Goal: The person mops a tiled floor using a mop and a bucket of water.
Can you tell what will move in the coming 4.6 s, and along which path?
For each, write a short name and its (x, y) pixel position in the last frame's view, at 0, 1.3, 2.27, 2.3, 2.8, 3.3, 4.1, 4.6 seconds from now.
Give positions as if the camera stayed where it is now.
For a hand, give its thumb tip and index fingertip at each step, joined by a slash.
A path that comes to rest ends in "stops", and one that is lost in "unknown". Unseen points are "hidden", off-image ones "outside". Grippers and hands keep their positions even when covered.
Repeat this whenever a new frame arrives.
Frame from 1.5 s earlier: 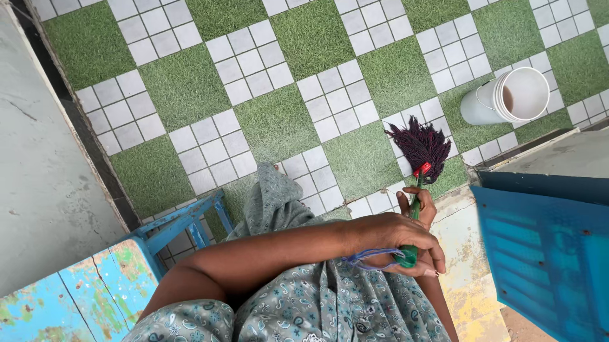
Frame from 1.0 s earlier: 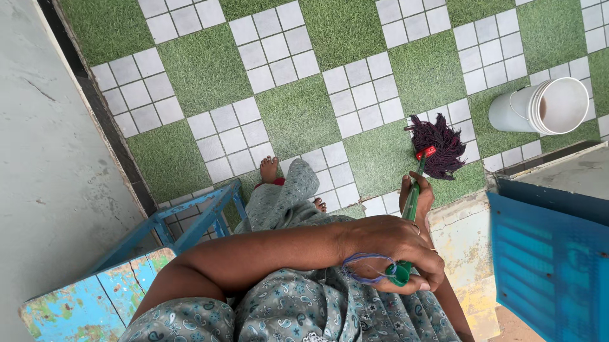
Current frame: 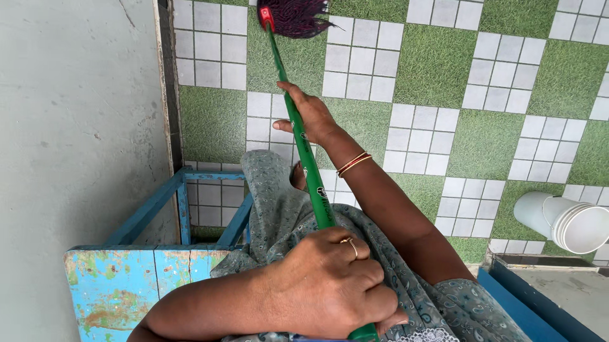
string mop with green handle: (291, 106) (500, 263) (540, 299) (540, 299) (542, 294) (561, 296) (493, 285) (455, 248)
left hand: (399, 324)/(357, 301) outside outside/(523, 337) outside/(520, 336) outside/(530, 336) outside/(547, 324) outside/(481, 325) (448, 286)/(435, 271)
right hand: (278, 129)/(284, 91) (423, 232)/(426, 242) (492, 227)/(481, 242) (493, 227)/(481, 242) (485, 226)/(473, 239) (493, 245)/(492, 256) (451, 250)/(441, 265) (424, 224)/(425, 233)

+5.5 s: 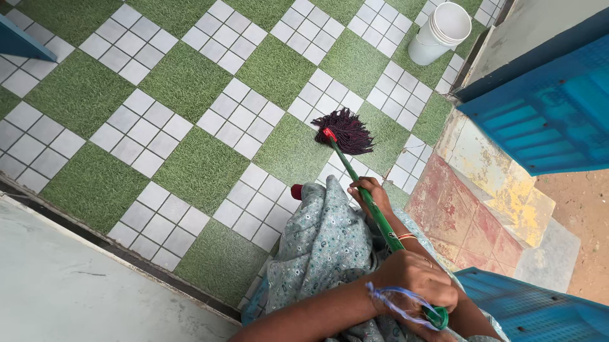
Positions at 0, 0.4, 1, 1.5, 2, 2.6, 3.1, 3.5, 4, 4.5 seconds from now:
string mop with green handle: (352, 174) (373, 139) (426, 117) (436, 139) (424, 143) (405, 138) (381, 147) (372, 116) (365, 94) (391, 160)
left hand: (453, 341)/(435, 307) (524, 180)/(484, 169) outside/(560, 97) (559, 152)/(527, 148) (477, 192)/(456, 189) (442, 215)/(422, 213) (418, 296)/(402, 287) (403, 205)/(387, 205) (368, 172)/(369, 161) (416, 253)/(412, 237)
right hand: (350, 192)/(353, 186) (375, 147)/(382, 138) (416, 97)/(416, 110) (400, 127)/(406, 124) (369, 146)/(377, 147) (354, 149)/(368, 157) (353, 183)/(364, 187) (379, 163)/(365, 161) (364, 165)/(353, 166) (403, 248)/(396, 244)

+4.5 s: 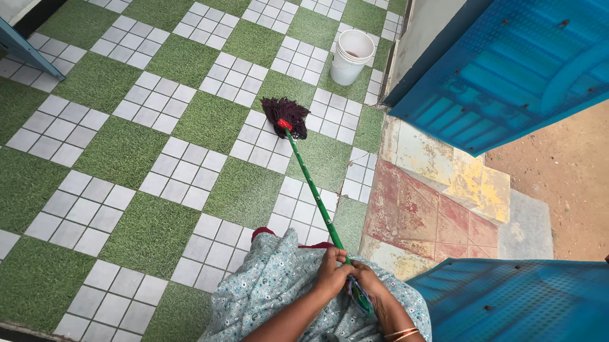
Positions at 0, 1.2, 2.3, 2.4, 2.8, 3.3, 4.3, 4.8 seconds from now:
string mop with green handle: (311, 185) (309, 124) (316, 203) (314, 193) (293, 125) (288, 146) (270, 159) (241, 127)
left hand: (352, 268)/(346, 253) (340, 221)/(338, 219) (349, 228)/(344, 223) (351, 228)/(345, 223) (347, 222)/(340, 218) (343, 213)/(338, 211) (323, 209)/(330, 201) (275, 175)/(274, 174)
right hand: (344, 267)/(339, 264) (345, 177)/(350, 178) (427, 318)/(433, 297) (407, 291)/(415, 275) (341, 171)/(346, 170) (349, 219)/(352, 212) (338, 231)/(343, 221) (275, 180)/(281, 174)

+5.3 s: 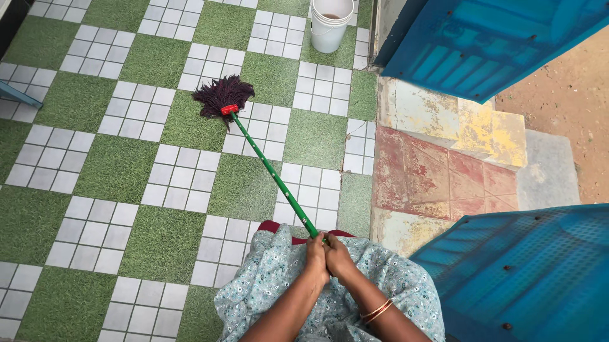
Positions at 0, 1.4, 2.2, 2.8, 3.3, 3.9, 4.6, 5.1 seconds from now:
string mop with green handle: (267, 165) (216, 188) (216, 253) (201, 177) (200, 275) (206, 240) (210, 213) (207, 292)
left hand: (320, 234)/(323, 233) (237, 245)/(243, 251) (245, 338)/(242, 316) (217, 208)/(220, 211) outside (240, 317)/(234, 307) (245, 287)/(238, 281) outside
right hand: (322, 241)/(320, 234) (231, 264)/(233, 248) outside (228, 279)/(231, 253) outside (235, 302)/(214, 291) (253, 297)/(234, 261) outside

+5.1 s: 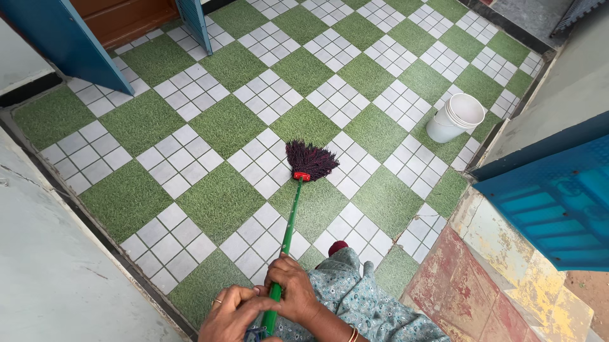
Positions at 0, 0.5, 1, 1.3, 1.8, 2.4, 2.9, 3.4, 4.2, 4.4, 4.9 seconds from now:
string mop with green handle: (291, 223) (304, 214) (300, 218) (299, 212) (300, 172) (286, 184) (269, 241) (261, 242) (278, 158) (281, 156) (268, 223)
left hand: (276, 330)/(271, 305) (355, 306)/(326, 294) (334, 330)/(309, 325) (322, 314)/(300, 316) (328, 208)/(314, 215) (299, 249)/(289, 255) outside outside (297, 203)/(287, 208) (300, 193)/(289, 198) (286, 332)/(268, 333)
right hand: (257, 291)/(273, 289) (289, 240)/(302, 245) (287, 255)/(301, 259) (285, 265)/(292, 262) (312, 260)/(331, 234) (300, 262)/(306, 237) (265, 290)/(263, 262) (252, 266)/(252, 259) (298, 256)/(308, 236) (297, 254)/(302, 240) (268, 267)/(266, 230)

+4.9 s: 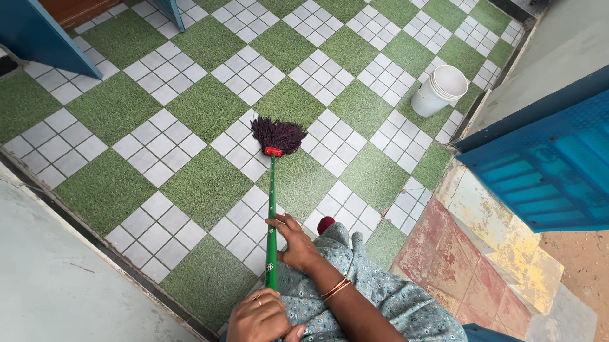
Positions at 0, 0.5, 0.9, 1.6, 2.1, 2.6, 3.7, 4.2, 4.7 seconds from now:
string mop with green handle: (272, 211) (281, 231) (331, 210) (439, 231) (382, 199) (403, 222) (311, 198) (238, 224) (281, 218)
left hand: (299, 321)/(280, 324) outside (426, 321)/(395, 320) (439, 287)/(410, 280) (319, 217)/(304, 200) (417, 298)/(432, 283) (376, 283)/(353, 280) (385, 297)/(355, 296) (427, 285)/(402, 285)
right hand: (275, 254)/(270, 217) (263, 258)/(279, 249) (306, 236)/(319, 233) (392, 240)/(402, 242) (362, 208)/(363, 187) (384, 242)/(395, 225) (290, 204)/(297, 195) (240, 267)/(239, 249) (281, 249)/(284, 238)

